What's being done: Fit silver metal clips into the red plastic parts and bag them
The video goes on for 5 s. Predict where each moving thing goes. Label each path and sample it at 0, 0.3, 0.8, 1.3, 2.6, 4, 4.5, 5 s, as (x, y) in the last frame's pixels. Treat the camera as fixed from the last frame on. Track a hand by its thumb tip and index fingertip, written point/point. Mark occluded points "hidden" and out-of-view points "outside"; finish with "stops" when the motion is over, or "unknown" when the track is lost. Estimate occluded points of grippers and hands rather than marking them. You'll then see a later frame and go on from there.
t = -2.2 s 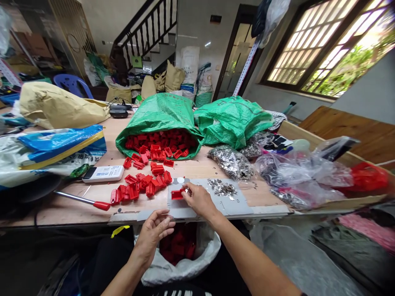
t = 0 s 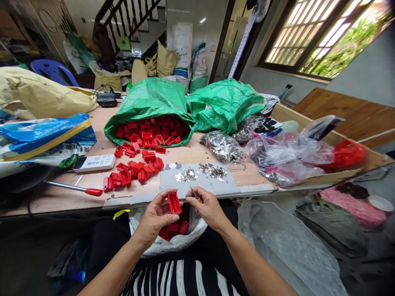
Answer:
red plastic housing: (174, 202) (174, 201) (172, 203) (172, 206) (174, 206) (171, 177) (178, 190) (172, 185)
small yellow-handled screwdriver: (196, 196) (197, 197) (195, 199) (188, 207) hidden hidden (206, 183) (208, 188)
left hand: (179, 216)/(175, 191) (180, 215)/(174, 189) (166, 197)/(178, 197) (177, 206)/(178, 199) (175, 207)/(176, 194) (175, 180)/(170, 171) (179, 189)/(173, 186) (173, 182)/(168, 179)
right hand: (187, 197)/(188, 199) (187, 199)/(189, 202) (185, 201)/(186, 203) (179, 208)/(180, 211) (181, 217)/(177, 217) (206, 178)/(204, 177) (203, 182)/(200, 181) (201, 187)/(199, 189)

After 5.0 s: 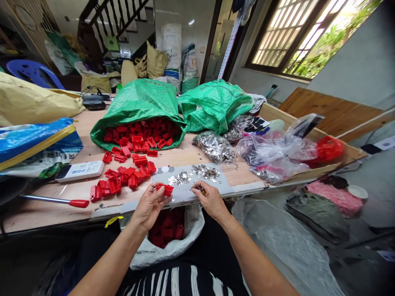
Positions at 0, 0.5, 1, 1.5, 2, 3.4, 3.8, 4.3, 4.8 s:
red plastic housing: (164, 189) (162, 198) (166, 204) (166, 205) (168, 221) (151, 206) (153, 205) (158, 203) (163, 205)
small yellow-handled screwdriver: (201, 190) (186, 196) (179, 202) (190, 199) (184, 205) (175, 193) (179, 194) (180, 199) (181, 205)
left hand: (164, 186)/(159, 184) (166, 204)/(161, 193) (167, 209)/(167, 196) (168, 211)/(166, 199) (172, 220)/(174, 209) (151, 210)/(147, 197) (153, 207)/(151, 193) (158, 203)/(158, 190) (162, 206)/(163, 192)
right hand: (193, 189)/(192, 192) (178, 197)/(177, 198) (176, 202)/(173, 203) (180, 199)/(178, 199) (174, 212)/(182, 208) (175, 200)/(174, 199) (175, 197)/(175, 197) (168, 210)/(165, 212) (170, 215)/(172, 209)

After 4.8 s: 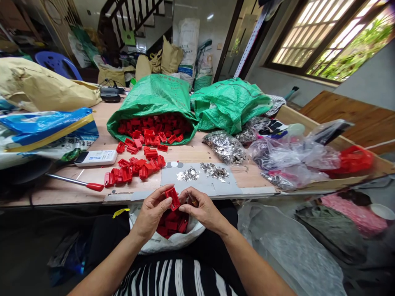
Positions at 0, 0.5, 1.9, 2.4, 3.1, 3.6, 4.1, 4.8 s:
red plastic housing: (173, 198) (178, 199) (172, 188) (171, 189) (170, 188) (171, 194) (171, 192) (170, 196)
small yellow-handled screwdriver: (190, 200) (192, 195) (178, 193) (181, 194) (179, 195) hidden hidden hidden
left hand: (172, 199)/(173, 185) (180, 204)/(179, 189) (174, 193)/(176, 184) (173, 194)/(175, 186) (174, 194)/(176, 184) (173, 198)/(175, 190) stops
right hand: (178, 208)/(181, 203) (178, 203)/(187, 198) (181, 195)/(177, 196) (183, 195)/(180, 195) (181, 195)/(179, 195) stops

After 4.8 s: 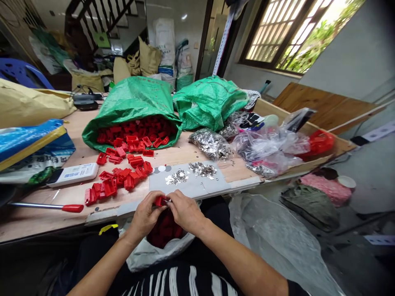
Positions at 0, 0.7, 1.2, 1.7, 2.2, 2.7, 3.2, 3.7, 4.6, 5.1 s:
red plastic housing: (160, 201) (164, 211) (166, 213) hidden hidden hidden hidden hidden hidden hidden
red plastic housing: (147, 168) (147, 168) (147, 168) (147, 168) (148, 165) (155, 209) (159, 212) (160, 208) (163, 211) (167, 213)
small yellow-handled screwdriver: hidden hidden hidden hidden hidden (167, 209) hidden hidden (179, 204) (185, 200)
left hand: (164, 204)/(165, 196) (161, 204)/(165, 205) (163, 204)/(168, 207) (168, 224)/(167, 220) (161, 218)/(162, 216) (155, 207)/(152, 198) (160, 214)/(155, 205) (161, 211)/(156, 202) (164, 214)/(165, 201) (167, 214)/(169, 203)
right hand: (170, 203)/(167, 200) (173, 214)/(165, 202) (174, 205)/(168, 209) (165, 196)/(162, 194) (152, 171)/(151, 168) (166, 212)/(159, 210) (203, 175)/(201, 174) (200, 176)/(198, 174) (173, 205)/(170, 207) (176, 203)/(178, 202)

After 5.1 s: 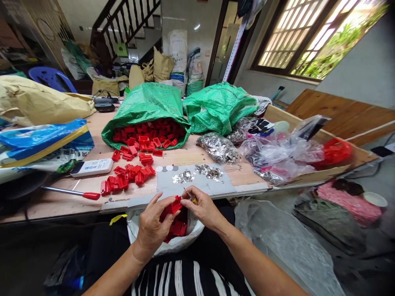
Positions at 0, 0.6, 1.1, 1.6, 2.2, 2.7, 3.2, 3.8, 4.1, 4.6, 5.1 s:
red plastic housing: (173, 206) (173, 209) (176, 211) (169, 204) (167, 199) (169, 198) (170, 198) (165, 191) (166, 190) stops
small yellow-handled screwdriver: (191, 197) (188, 202) (189, 205) (196, 191) (202, 177) (185, 196) (189, 200) (182, 196) (177, 197) (175, 198) hidden
left hand: (173, 209)/(176, 198) (177, 213)/(177, 203) (174, 217)/(172, 206) (169, 209)/(166, 199) (164, 200)/(163, 189) (168, 199)/(168, 187) (171, 199)/(171, 185) stops
right hand: (182, 200)/(184, 199) (179, 206)/(183, 202) (183, 210)/(181, 205) (196, 174)/(195, 174) (196, 177)/(196, 176) (178, 200)/(180, 203) (180, 205)/(181, 203) (183, 199)/(178, 196) (181, 199)/(176, 198) stops

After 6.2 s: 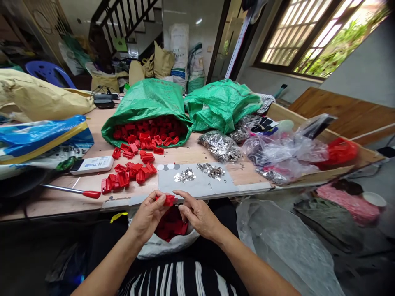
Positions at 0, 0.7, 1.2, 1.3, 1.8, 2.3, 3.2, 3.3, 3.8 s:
red plastic housing: (169, 200) (173, 207) hidden hidden hidden hidden hidden hidden hidden
red plastic housing: (141, 177) (141, 177) (141, 177) (142, 176) (142, 182) (151, 192) (178, 215) (179, 214) (182, 215)
left hand: (166, 196)/(165, 198) (172, 203)/(172, 205) (150, 189)/(150, 183) (145, 185)/(144, 177) (145, 185)/(144, 185) (156, 198)/(146, 188) (179, 217)/(177, 199) (180, 217)/(178, 198) (183, 213)/(180, 199)
right hand: (180, 207)/(173, 193) (183, 200)/(175, 202) (191, 201)/(184, 204) (190, 202)/(183, 205) (193, 205)/(186, 207) (224, 182)/(221, 179) (224, 179)/(223, 177) (225, 179)/(223, 178) (217, 185)/(215, 185)

